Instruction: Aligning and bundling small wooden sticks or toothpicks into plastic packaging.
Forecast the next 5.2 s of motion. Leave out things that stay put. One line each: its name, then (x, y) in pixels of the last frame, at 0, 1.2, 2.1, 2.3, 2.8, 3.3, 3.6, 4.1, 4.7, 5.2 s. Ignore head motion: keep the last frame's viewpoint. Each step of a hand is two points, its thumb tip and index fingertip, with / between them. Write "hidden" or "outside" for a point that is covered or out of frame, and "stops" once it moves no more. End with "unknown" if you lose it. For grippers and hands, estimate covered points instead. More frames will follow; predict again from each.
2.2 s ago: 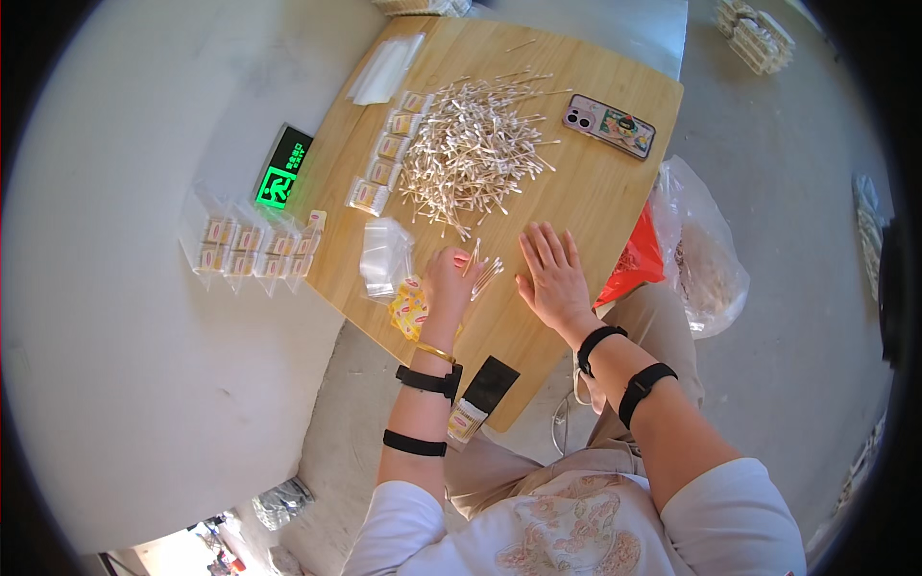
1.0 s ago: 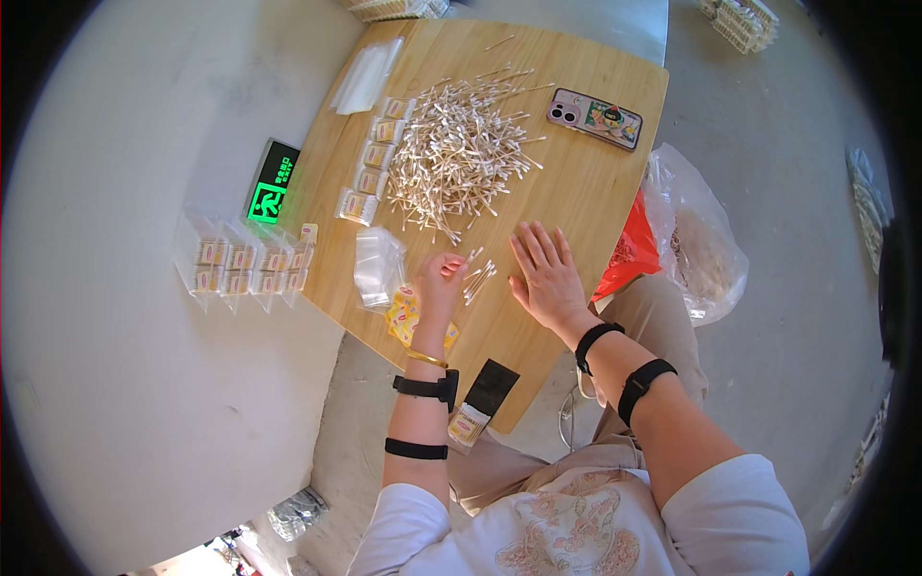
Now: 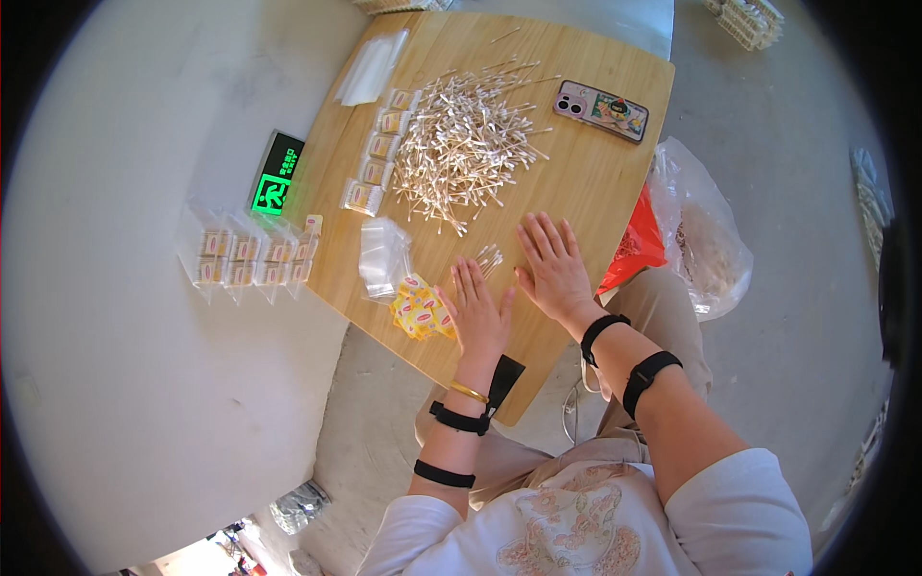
left hand: (511, 289)/(468, 260) (514, 289)/(476, 260) (452, 230)/(428, 227) (457, 223)/(434, 224) (458, 258)/(454, 259) (461, 258)/(457, 252) (507, 273)/(473, 243) (502, 264)/(462, 236) (505, 287)/(460, 257) (516, 309)/(478, 284)

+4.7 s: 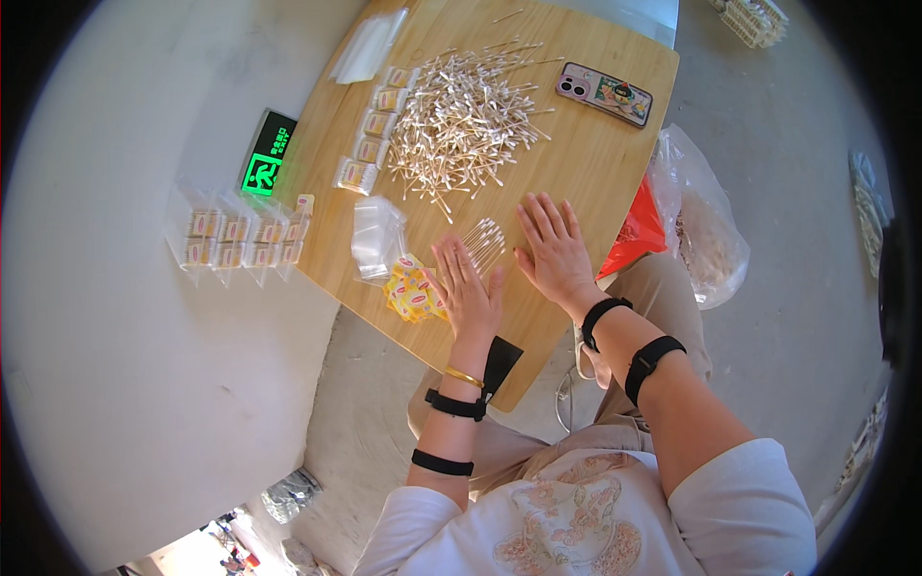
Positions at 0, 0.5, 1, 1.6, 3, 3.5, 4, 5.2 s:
left hand: (503, 269)/(457, 238) (513, 293)/(475, 265) (515, 283)/(482, 258) unknown

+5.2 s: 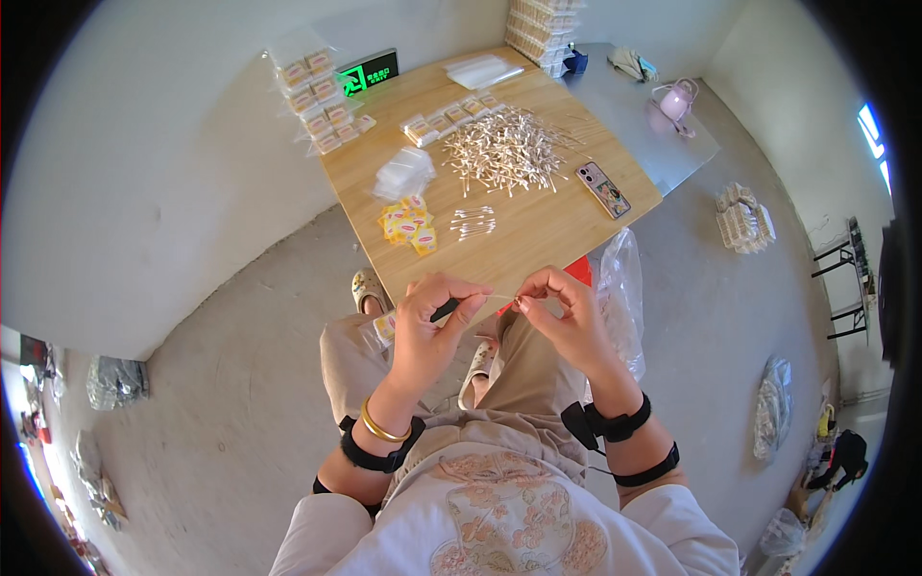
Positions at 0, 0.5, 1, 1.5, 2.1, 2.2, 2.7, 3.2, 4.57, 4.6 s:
single wooden cotton swab: (500, 297) (635, 263) hidden hidden hidden hidden hidden hidden hidden hidden
left hand: (481, 299)/(481, 294) (487, 333)/(485, 306) (473, 327)/(463, 305) (466, 292)/(456, 273) (477, 298)/(464, 287) (477, 298)/(464, 287) (479, 296)/(464, 287) stops
right hand: (517, 303)/(518, 298) (641, 269)/(644, 266) (578, 274)/(580, 265) (494, 262)/(489, 242) (488, 256)/(476, 241) (488, 253)/(476, 239) (489, 245)/(477, 235) (490, 237)/(478, 229) (491, 214)/(476, 207) (494, 213)/(479, 204)

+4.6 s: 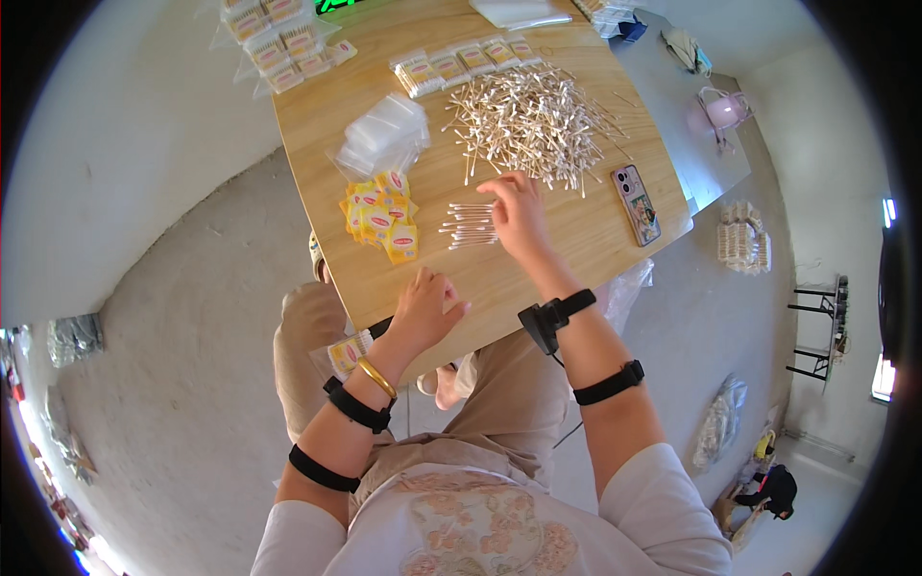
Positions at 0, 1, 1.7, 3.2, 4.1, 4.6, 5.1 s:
small bunch of cotton swabs: (471, 223) (469, 228) (466, 230) (461, 230) (463, 229) (464, 229) (412, 315)
left hand: (464, 307)/(447, 296) (457, 258)/(428, 207) (473, 261)/(449, 207) unknown
right hand: (500, 206)/(483, 192) (471, 254)/(496, 202) (452, 255)/(474, 206) (449, 254)/(465, 204) unknown

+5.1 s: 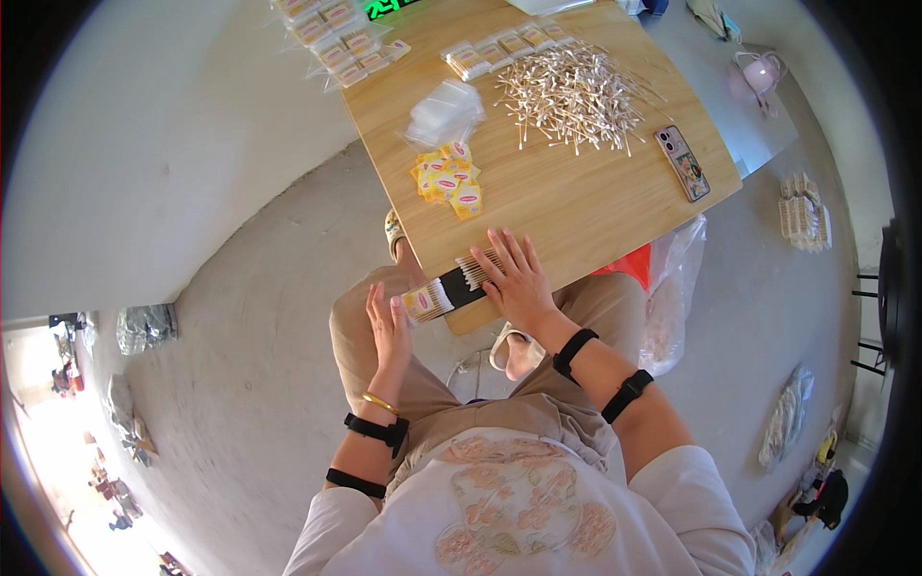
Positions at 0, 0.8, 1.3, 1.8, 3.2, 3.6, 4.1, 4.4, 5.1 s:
small clear bag with yellow label: (424, 302) (424, 299) (406, 305) hidden (426, 296) (426, 298) (438, 297) stops
small bunch of cotton swabs: (480, 268) (463, 281) (466, 277) (468, 277) (453, 289) (460, 285) (453, 292) stops
left hand: (395, 298)/(381, 283) (394, 278)/(404, 292) (482, 310)/(449, 267) (486, 317)/(454, 270) (393, 278)/(414, 284) (384, 285)/(407, 295) (405, 282)/(425, 295) (403, 282)/(426, 291) (407, 282)/(422, 299)
right hand: (483, 284)/(475, 247) (469, 297)/(456, 265) (470, 296)/(463, 258) (471, 297)/(468, 256) (453, 304)/(449, 263) (465, 308)/(474, 254) (449, 324)/(456, 266) (450, 321)/(452, 266) (457, 319)/(459, 265)

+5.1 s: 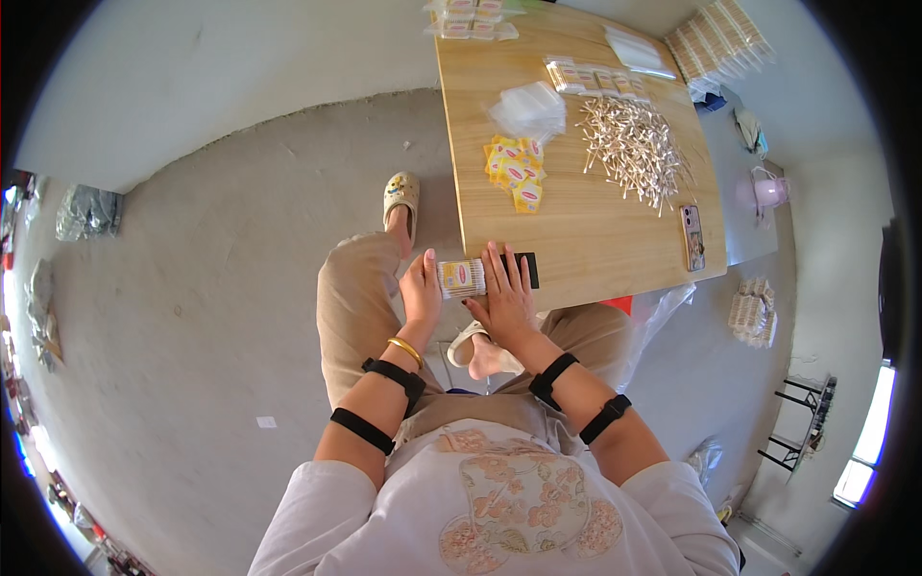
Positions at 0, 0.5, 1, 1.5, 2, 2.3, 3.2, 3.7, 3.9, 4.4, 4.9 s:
small clear bag with yellow label: (457, 279) (459, 279) (455, 271) (452, 268) (449, 269) (445, 270) (388, 272) (418, 293) (440, 294) (463, 302) (498, 323)
small bunch of cotton swabs: (470, 276) (469, 279) (464, 271) (458, 267) (455, 269) (451, 270) (397, 270) (430, 289) (453, 289) (475, 297) (503, 315)
left hand: (427, 250)/(431, 272) (429, 249)/(435, 270) (452, 271)/(443, 267) (459, 268)/(454, 266) (462, 270)/(451, 265) (459, 270)/(448, 264) (400, 273)/(395, 264) (424, 297)/(422, 271) (439, 297)/(444, 273) (461, 305)/(467, 279) (472, 328)/(485, 282)
right hand: (464, 304)/(487, 252) (464, 306)/(487, 253) (490, 288)/(489, 254) (470, 275)/(467, 254) (487, 281)/(475, 259) (480, 284)/(466, 265) (423, 282)/(416, 265) (463, 299)/(464, 297) (487, 308)/(490, 301) (500, 328)/(511, 290) (540, 317)/(544, 309)

